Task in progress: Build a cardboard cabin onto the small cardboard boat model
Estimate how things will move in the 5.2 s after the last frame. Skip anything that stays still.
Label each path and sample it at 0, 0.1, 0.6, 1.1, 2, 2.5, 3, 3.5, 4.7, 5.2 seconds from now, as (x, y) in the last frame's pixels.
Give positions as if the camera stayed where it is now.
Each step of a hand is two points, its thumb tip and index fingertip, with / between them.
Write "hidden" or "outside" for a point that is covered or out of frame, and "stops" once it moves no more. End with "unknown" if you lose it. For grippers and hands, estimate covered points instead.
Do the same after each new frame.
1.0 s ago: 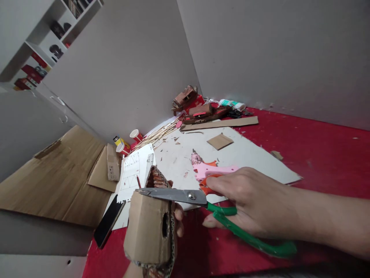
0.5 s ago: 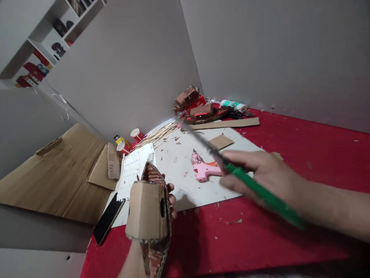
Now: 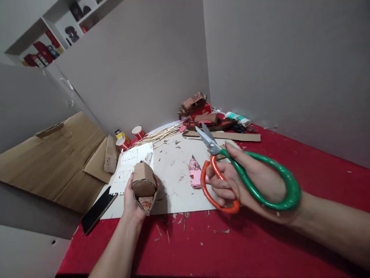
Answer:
small cardboard boat with plain cabin: (145, 185) (145, 186) (140, 181) (140, 182) (153, 200) (160, 195) (163, 198) (167, 186) (170, 151) (170, 151)
scissors with green and orange handles: (214, 148) (208, 149) (195, 201) (191, 215) (187, 215) stops
left hand: (137, 175)/(146, 169) (137, 174)/(147, 170) (127, 172)/(137, 169) (121, 173)/(133, 169) (136, 186)/(142, 182) (144, 187)/(153, 180) (149, 187)/(159, 180) (150, 182)/(159, 176) (144, 183)/(143, 176) (156, 167)/(148, 162)
right hand: (221, 144)/(212, 175) (211, 148)/(208, 177) (208, 214)/(211, 207) (209, 218)/(202, 213) (147, 229)/(123, 180) (158, 212)/(136, 166) (162, 213)/(141, 166) (160, 194)/(143, 152) (172, 130)/(176, 124) (206, 134)/(211, 138)

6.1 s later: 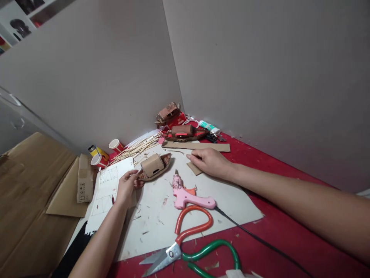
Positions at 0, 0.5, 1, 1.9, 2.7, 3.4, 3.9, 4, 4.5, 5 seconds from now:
small cardboard boat with plain cabin: (153, 168) (157, 166) (157, 166) (160, 163) (159, 164) (158, 166) (156, 163) (157, 164) (159, 158) (174, 139)
left hand: (137, 170)/(139, 171) (139, 168)/(136, 166) (120, 173)/(119, 170) (157, 165)/(154, 151) (160, 166)/(159, 155) (157, 178)/(152, 158) (155, 176)/(151, 157) (155, 177)/(152, 158) (140, 159)/(137, 149) (146, 162)/(146, 155)
right hand: (188, 156)/(199, 164) (189, 157)/(197, 161) (190, 154)/(202, 161) (179, 159)/(176, 151) (166, 165)/(164, 161) (168, 173)/(159, 149) (168, 173)/(155, 141) (168, 173)/(154, 142) (168, 167)/(160, 135) (179, 145)/(178, 115)

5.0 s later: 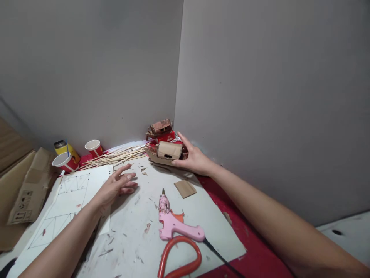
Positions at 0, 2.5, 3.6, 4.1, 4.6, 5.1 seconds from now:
small cardboard boat with plain cabin: (168, 154) (170, 166) (167, 165) (156, 183) (153, 199) (133, 242)
left hand: (133, 174)/(131, 165) (121, 207)/(126, 186) (140, 191)/(141, 171) unknown
right hand: (172, 161)/(176, 130) (187, 150)/(191, 153) (173, 175)/(165, 145) (167, 198)/(153, 155) (167, 209)/(147, 166) (154, 251)/(125, 206)

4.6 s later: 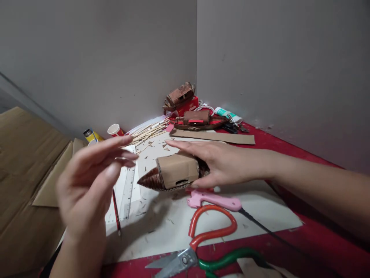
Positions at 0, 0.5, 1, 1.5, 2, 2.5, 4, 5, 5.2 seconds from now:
small cardboard boat with plain cabin: (175, 172) (160, 209) (149, 194) (143, 192) (150, 197) (162, 204) (163, 211) (160, 205) (167, 186)
pink hot glue gun: (209, 199) (209, 199) (209, 199) (202, 196) (244, 163) (255, 161) stops
left hand: (123, 160)/(121, 140) (131, 181)/(140, 171) (142, 204)/(143, 193) (135, 202)/(134, 189) (138, 210)/(141, 192) (151, 220)/(151, 199) (160, 224)/(154, 176) (159, 223)/(150, 173) (136, 188)/(133, 161)
right hand: (192, 181)/(164, 141) (182, 216)/(147, 180) (192, 190)/(174, 166) (217, 206)/(220, 205) (262, 172)/(257, 169) (195, 212)/(183, 166) (169, 221)/(145, 179) (166, 215)/(146, 172) (168, 196)/(157, 155)

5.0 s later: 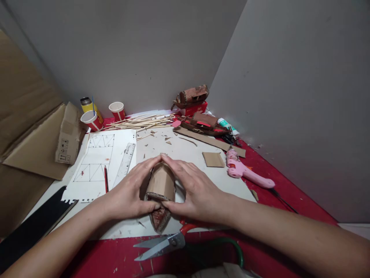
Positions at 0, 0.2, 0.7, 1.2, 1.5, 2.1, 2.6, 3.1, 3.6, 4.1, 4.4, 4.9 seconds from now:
small cardboard boat with plain cabin: (160, 190) (169, 173) (173, 169) stops
rubber-banded bundle of wooden sticks: hidden hidden hidden hidden hidden hidden hidden (138, 122) (132, 81) (162, 105) (192, 144) (206, 162)
single wooden stick: hidden hidden hidden hidden hidden hidden hidden hidden (154, 78) (175, 117) (227, 169) (268, 174)
left hand: (162, 206)/(162, 157) (143, 168)/(143, 141) (141, 137)/(140, 133) (141, 134)/(140, 128) (139, 131)/(137, 125) (138, 110)/(138, 110) (140, 129)/(138, 124) (141, 127)/(139, 122) (135, 85)/(134, 90) (176, 100)/(171, 103) (219, 140)/(213, 145) (269, 157)/(248, 166)
right hand: (166, 200)/(161, 154) (171, 183)/(172, 141) (194, 175)/(197, 138) (204, 173)/(206, 141) (212, 170)/(210, 142) (210, 170)/(203, 152) (212, 172)/(202, 157) (210, 174)/(199, 159) (211, 173)/(201, 159) (226, 161)/(213, 154) (273, 142)/(243, 127) (259, 155)/(256, 163)

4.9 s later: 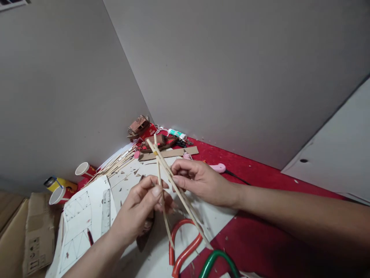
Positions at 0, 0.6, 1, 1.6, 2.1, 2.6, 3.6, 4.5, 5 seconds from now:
scissors with green and orange handles: (177, 273) (177, 273) (177, 273) (177, 273) (177, 273) (177, 273) (177, 232) (166, 258) (196, 254)
rubber-banded bundle of wooden sticks: (164, 189) (117, 170) (104, 185) stops
single wooden stick: (179, 193) (201, 194) (195, 187) (148, 181) (146, 196) (120, 258) outside outside outside
left hand: (164, 186)/(169, 191) (112, 143)/(113, 155) (112, 158)/(107, 155) (127, 161)/(130, 166) (134, 202)/(133, 178) (127, 255)/(130, 246) outside outside (165, 262)/(169, 263)
right hand: (167, 180)/(175, 184) (175, 172)/(178, 190) (171, 165)/(173, 174) (169, 194)/(167, 211) (170, 210)/(175, 220) (210, 265)/(195, 255) (206, 275)/(183, 230) outside/(180, 261) outside/(225, 270)

